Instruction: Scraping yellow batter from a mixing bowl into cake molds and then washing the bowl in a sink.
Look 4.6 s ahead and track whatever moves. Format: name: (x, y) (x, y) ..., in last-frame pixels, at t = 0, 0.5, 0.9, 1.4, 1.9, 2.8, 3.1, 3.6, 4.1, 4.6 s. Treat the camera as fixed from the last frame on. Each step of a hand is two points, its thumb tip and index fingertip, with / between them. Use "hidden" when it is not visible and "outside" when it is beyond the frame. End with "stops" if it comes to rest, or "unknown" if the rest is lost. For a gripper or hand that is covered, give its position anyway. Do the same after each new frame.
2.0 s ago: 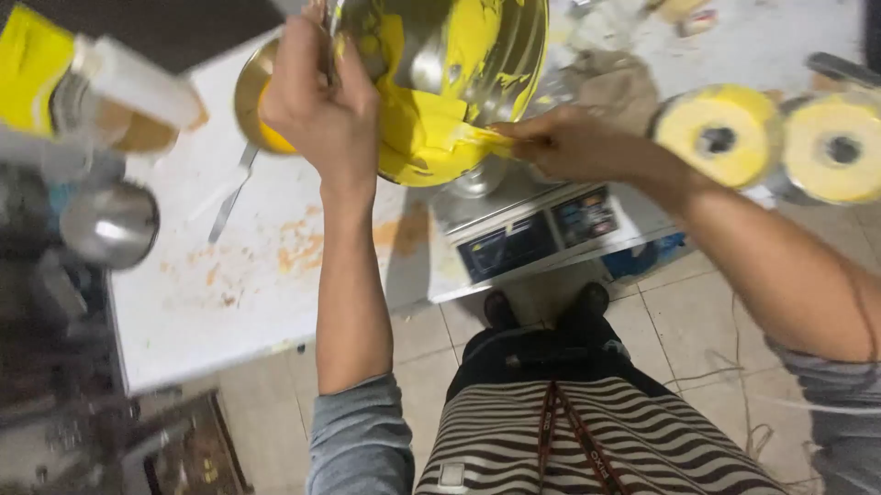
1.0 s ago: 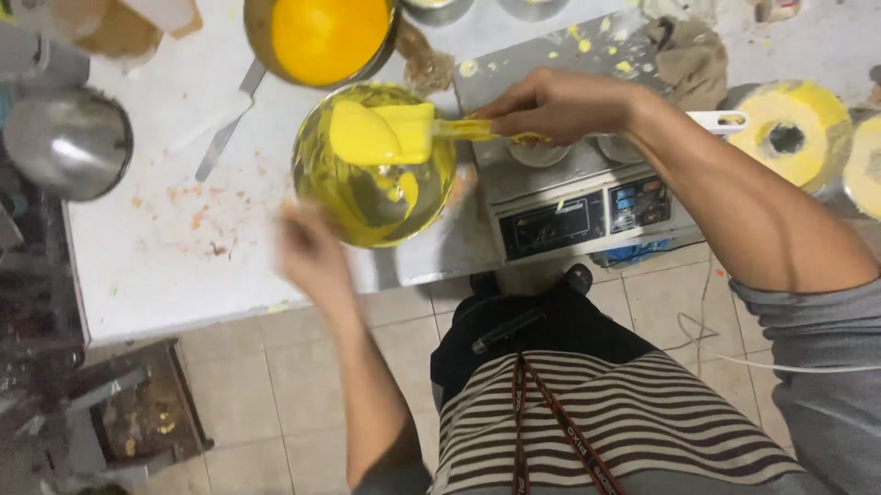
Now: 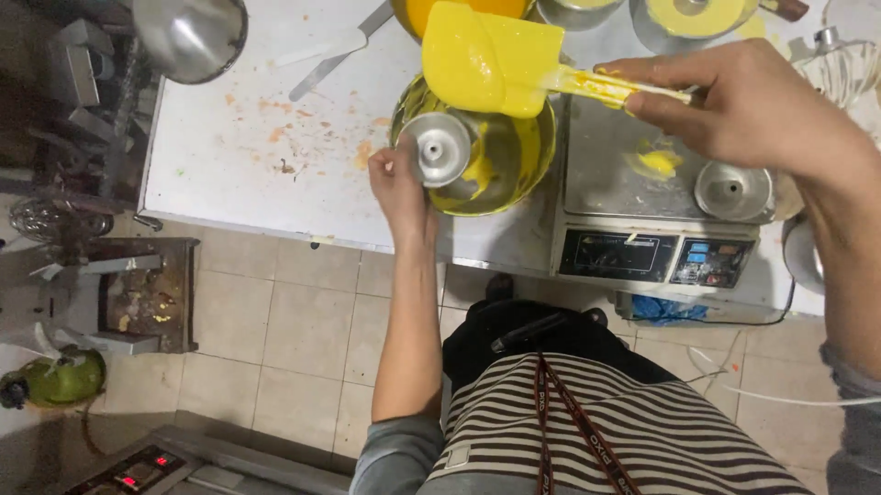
spatula with long white handle: (553, 78) (548, 74) (546, 66) (532, 66) (532, 89) (539, 122) (542, 136) (531, 115) (492, 153) (539, 134)
small metal tube cake mold: (434, 148) (445, 132) (451, 129) (459, 128) (444, 131) (428, 121) (431, 123) (370, 122) (388, 122) (353, 134)
left hand: (405, 136)/(398, 163) (413, 130)/(418, 122) (418, 132)/(427, 120) (422, 131)/(432, 116) (411, 137)/(424, 121) (401, 141)/(391, 119) (400, 140)/(395, 119) (355, 145)/(334, 118) (364, 140)/(346, 116) (326, 154)/(316, 132)
right hand: (635, 106)/(607, 75) (635, 110)/(603, 71) (642, 103)/(608, 61) (626, 93)/(593, 61) (615, 97)/(577, 89) (611, 121)/(587, 122) (636, 119)/(578, 120) (587, 110)/(590, 121) (530, 139)/(538, 158) (575, 145)/(561, 143)

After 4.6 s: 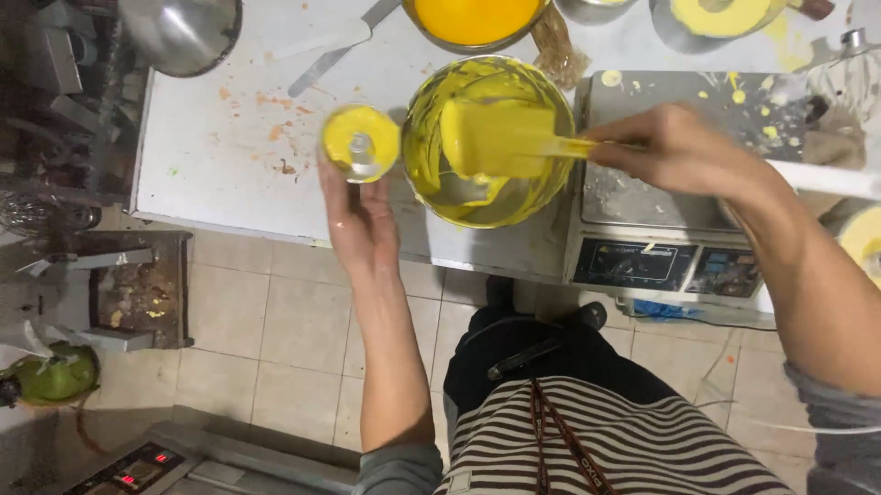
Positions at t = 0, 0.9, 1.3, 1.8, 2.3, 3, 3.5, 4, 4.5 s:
steel mixing bowl with yellow batter: (489, 142) (489, 142) (489, 142) (489, 142) (489, 142) (489, 142) (483, 169) stops
spatula with long white handle: (557, 146) (580, 102) (583, 98) (585, 106) (591, 100) (553, 128) (543, 137) (562, 152) (564, 155)
small metal tube cake mold: (361, 144) (448, 92) (444, 86) (421, 107) (406, 147) (397, 218) (399, 222) stops
left hand: (334, 167)/(320, 140) (432, 130)/(423, 97) (430, 126)/(414, 94) (400, 143)/(390, 111) (384, 181)/(372, 148) (374, 186)/(379, 186) (396, 168)/(391, 176) (402, 138)/(415, 115) (423, 117)/(417, 118)
right hand: (596, 158)/(580, 155) (633, 115)/(618, 94) (644, 113)/(628, 99) (660, 115)/(598, 91) (641, 126)/(618, 88) (621, 145)/(576, 125) (602, 155)/(556, 125) (619, 170)/(580, 146) (617, 174)/(582, 148)

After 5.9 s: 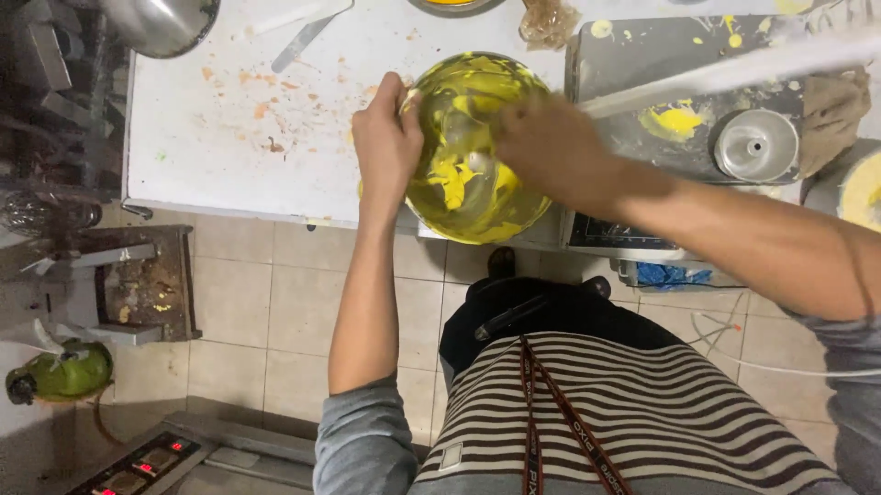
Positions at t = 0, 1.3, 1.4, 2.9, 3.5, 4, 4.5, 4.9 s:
steel mixing bowl with yellow batter: (476, 148) (460, 115) (458, 104) (467, 79) (474, 59) (462, 100) (475, 92) (418, 62)
spatula with long white handle: (592, 107) (563, 56) (579, 45) hidden (486, 188) (518, 110) (467, 197) (457, 157)
left hand: (406, 102)/(397, 114) (373, 91)/(370, 47) (359, 81)/(359, 33) (396, 69)/(417, 102) (403, 64)/(415, 75) (397, 69)/(429, 66) (386, 109)/(404, 111) (326, 122)/(334, 132)
right hand: (529, 153)/(514, 135) (493, 83)/(500, 74) (515, 96)/(523, 88) unknown

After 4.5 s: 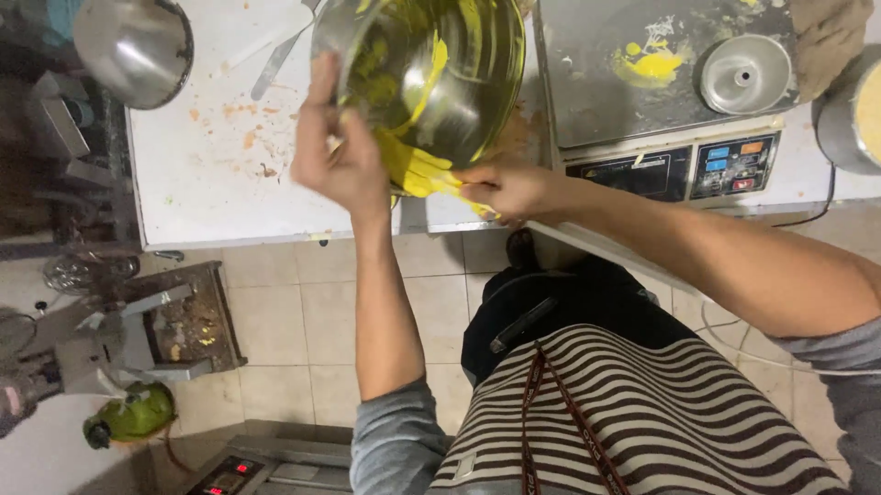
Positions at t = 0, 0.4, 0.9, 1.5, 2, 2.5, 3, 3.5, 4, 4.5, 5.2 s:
steel mixing bowl with yellow batter: (424, 76) (374, 58) (404, 104) (404, 104) (404, 104) (404, 104) (404, 104) (404, 104) hidden hidden hidden
spatula with long white handle: (452, 183) (428, 144) (486, 85) (496, 79) (515, 62) (560, 91) (530, 159) (530, 170) (542, 169) (540, 167) (523, 168)
small metal tube cake mold: (745, 76) (745, 76) (745, 76) (758, 70) (493, 190) (479, 179) (473, 176) stops
left hand: (340, 111)/(355, 109) (298, 135)/(306, 143) (334, 109)/(314, 116) (736, 70)/(765, 21) (512, 204)/(473, 161) (503, 212)/(449, 147) (524, 239)/(482, 190) (574, 236)/(535, 170) (566, 227)/(523, 154) (563, 224)/(517, 152) (556, 215)/(500, 153)
right hand: (462, 192)/(452, 179) (448, 160)/(431, 143) (510, 97)/(488, 94) (522, 76)/(495, 80) (548, 52)/(554, 50) (593, 88)/(573, 89) (544, 164)/(547, 149) (539, 172)/(547, 169) (552, 172)/(560, 164) (557, 170)/(559, 164) (538, 171)/(552, 172)

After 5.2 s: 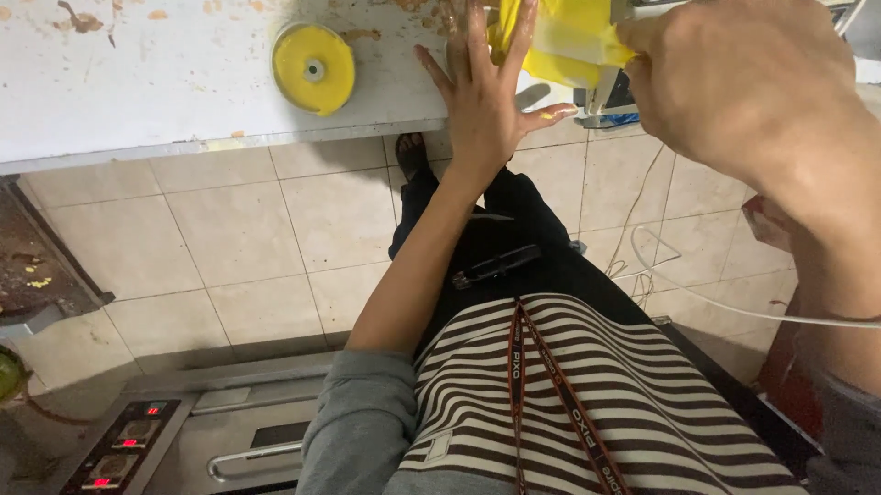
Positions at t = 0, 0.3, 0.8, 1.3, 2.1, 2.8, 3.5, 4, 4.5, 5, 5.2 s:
spatula with long white handle: (606, 44) (583, 36) (578, 33) (580, 66) (619, 96) outside outside outside outside outside outside
left hand: (575, 109)/(526, 10) (564, 99)/(507, 12) (559, 104)/(493, 13) (536, 129)/(468, 36) (531, 190)/(492, 69) outside outside outside outside outside outside
right hand: (644, 53)/(647, 53) (637, 48)/(629, 54) (629, 39)/(617, 43) (619, 73)/(642, 86) (642, 116)/(622, 102) outside outside outside outside (444, 22)/(423, 24) (382, 17)/(384, 21)

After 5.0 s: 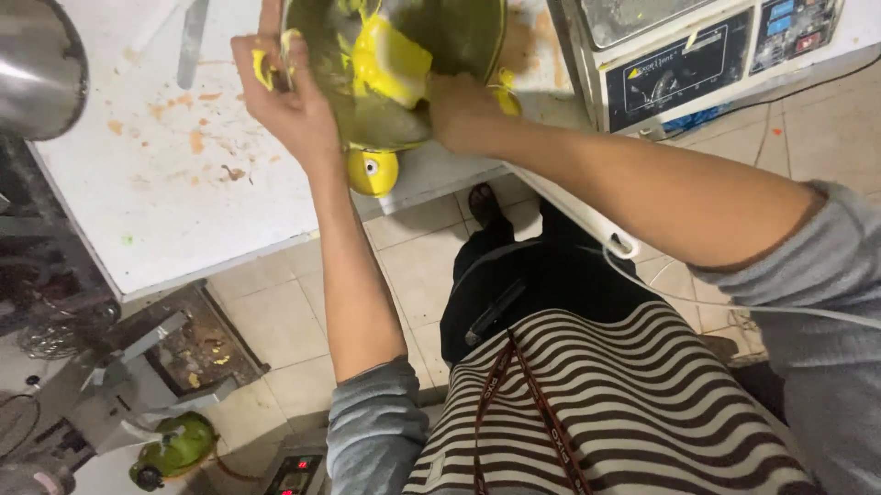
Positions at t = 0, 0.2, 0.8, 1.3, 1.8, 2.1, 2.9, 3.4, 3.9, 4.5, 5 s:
steel mixing bowl with yellow batter: (392, 58) (373, 39) (309, 19) (286, 13) (312, 32) (284, 31) (271, 47) (284, 140) stops
spatula with long white handle: (417, 83) (392, 89) (319, 81) (313, 43) (360, 69) (329, 46) (602, 91) (560, 137) (559, 130) (565, 140) (593, 142)
left hand: (288, 36)/(289, 63) (256, 47)/(257, 73) (210, 58)/(229, 80) (208, 87)/(232, 111) (241, 73)/(258, 99) (208, 77)/(235, 112) (194, 85)/(186, 104) (582, 168)/(518, 119) (572, 152)/(503, 88) (564, 154)/(486, 96) (566, 176)/(480, 96)
right hand: (446, 110)/(434, 115) (403, 120)/(407, 121) (325, 92)/(317, 79) (333, 60)/(312, 34) (354, 78)/(361, 68) (336, 56)/(335, 42) (625, 107)/(617, 87) (579, 147)/(571, 127) (573, 142)/(569, 120) (584, 152)/(576, 133) (610, 151)/(601, 134)

